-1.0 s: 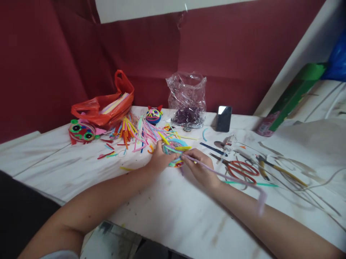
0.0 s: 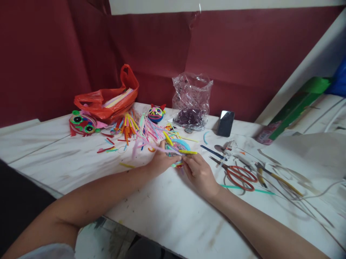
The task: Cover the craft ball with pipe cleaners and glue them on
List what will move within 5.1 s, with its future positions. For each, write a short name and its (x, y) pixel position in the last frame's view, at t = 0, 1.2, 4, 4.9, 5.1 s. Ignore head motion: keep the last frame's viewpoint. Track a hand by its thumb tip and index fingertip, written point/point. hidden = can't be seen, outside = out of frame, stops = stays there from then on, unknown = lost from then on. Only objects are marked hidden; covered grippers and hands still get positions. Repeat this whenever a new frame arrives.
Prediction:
lilac pipe cleaner: (164, 150) (167, 147) (175, 148) (176, 147) (175, 143)
left hand: (181, 157)/(172, 144) (180, 152)/(175, 140) (180, 152)/(176, 143) (181, 150)/(177, 141) (172, 142)/(168, 143)
right hand: (184, 163)/(179, 161) (185, 161)/(181, 159) (184, 154)/(188, 147) unknown

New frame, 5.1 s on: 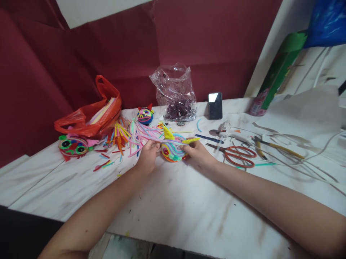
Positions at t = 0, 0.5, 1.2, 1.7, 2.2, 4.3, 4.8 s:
lilac pipe cleaner: (166, 142) (166, 142) (162, 147) (163, 148) (164, 149) (161, 143) (162, 145)
left hand: (163, 142)/(160, 144) (162, 144)/(160, 147) (167, 146)/(162, 140) (167, 148)/(163, 139) (170, 148)/(164, 139) (170, 142)/(165, 140) (166, 143)/(164, 137)
right hand: (178, 146)/(182, 142) (178, 144)/(181, 142) (178, 151)/(178, 144) (178, 149)/(181, 146) (177, 149)/(182, 145) (240, 122)/(241, 128) (237, 152)/(231, 148)

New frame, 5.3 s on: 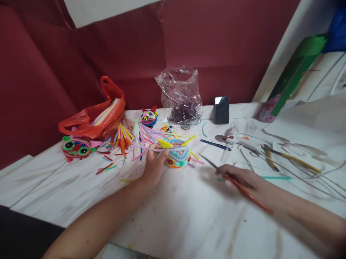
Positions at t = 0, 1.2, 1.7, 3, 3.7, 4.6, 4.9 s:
multicolored craft ball with yellow ears: (177, 154) (178, 155) (178, 157) (183, 158) (185, 160) (185, 160) (189, 160)
lilac pipe cleaner: (165, 150) (168, 151) (169, 153) (174, 155) (184, 152) stops
red-handled scissors: (235, 183) (198, 176) (197, 177) (201, 176) (215, 177) (245, 139) (254, 154)
left hand: (168, 150)/(162, 148) (172, 155)/(168, 157) (170, 155)/(167, 157) (175, 159)/(171, 161) (154, 143)/(152, 145) (179, 115)/(177, 118) (165, 174)/(172, 144)
right hand: (222, 180)/(219, 180) (187, 171)/(192, 180) (185, 175)/(195, 182) (190, 178)/(198, 181) (203, 176)/(203, 172) (242, 142)/(242, 141) (250, 157)/(244, 156)

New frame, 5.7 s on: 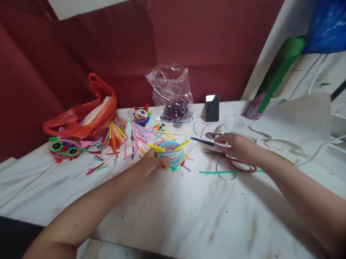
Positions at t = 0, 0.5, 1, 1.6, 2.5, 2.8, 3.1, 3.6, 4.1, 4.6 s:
lilac pipe cleaner: (170, 155) (169, 159) (170, 161) (170, 160) (168, 154) (170, 158) (170, 155) (170, 155) (164, 147) (163, 143)
left hand: (172, 162)/(173, 145) (172, 168)/(167, 145) (174, 164)/(167, 145) (173, 164)/(167, 146) (166, 157)/(170, 147) (169, 160)/(168, 144) (169, 158)/(170, 145) (169, 157)/(170, 145) (160, 148)/(166, 145) (157, 146)/(162, 144)
right hand: (216, 149)/(213, 147) (177, 158)/(181, 152) (177, 159)/(182, 153) (178, 159)/(182, 153) (181, 156)/(181, 152) (180, 157)/(183, 154) (180, 156)/(182, 152) (180, 155)/(183, 152) (182, 152)/(186, 160) (180, 155)/(186, 161)

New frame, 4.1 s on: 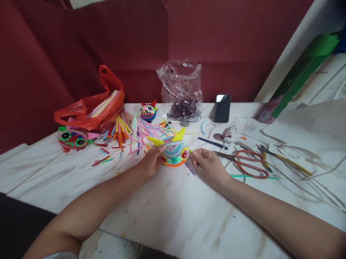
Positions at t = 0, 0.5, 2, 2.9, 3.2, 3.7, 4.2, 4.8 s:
multicolored craft ball with yellow ears: (174, 152) (172, 149) (177, 156) (177, 156) (180, 156) (181, 156) (180, 157) (178, 155)
lilac pipe cleaner: (172, 144) (170, 140) (175, 154) (176, 157) (179, 157) (180, 154) (179, 155) (178, 152)
left hand: (167, 145)/(173, 142) (164, 143)/(169, 141) (169, 155)/(174, 144) (171, 157)/(173, 142) (178, 158)/(174, 140) (175, 157)/(176, 144) (179, 156)/(175, 144) (175, 153)/(174, 142)
right hand: (191, 151)/(194, 159) (188, 153)/(193, 160) (192, 151)/(190, 149) (187, 158)/(188, 150) (185, 157)/(186, 148) (188, 154)/(185, 148) (187, 154)/(185, 152) (186, 155)/(185, 151)

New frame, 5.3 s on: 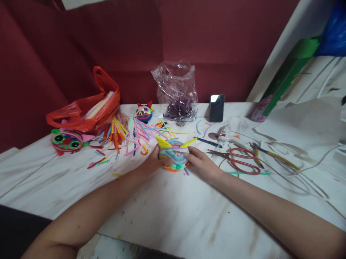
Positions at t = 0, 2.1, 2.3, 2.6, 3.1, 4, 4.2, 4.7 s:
multicolored craft ball with yellow ears: (174, 155) (163, 145) (163, 146) (159, 142) (162, 144) stops
lilac pipe cleaner: (174, 150) (162, 142) (162, 144) (159, 140) (161, 145) (163, 147) stops
white hot glue gun: (233, 140) (232, 138) (238, 131) (252, 112) (197, 161) (195, 159) stops
left hand: (173, 161)/(169, 144) (167, 149)/(158, 139) (166, 151)/(156, 139) (161, 145)/(153, 137) (166, 149)/(154, 139) (170, 153)/(154, 136) stops
right hand: (183, 153)/(179, 150) (234, 141)/(233, 135) unknown

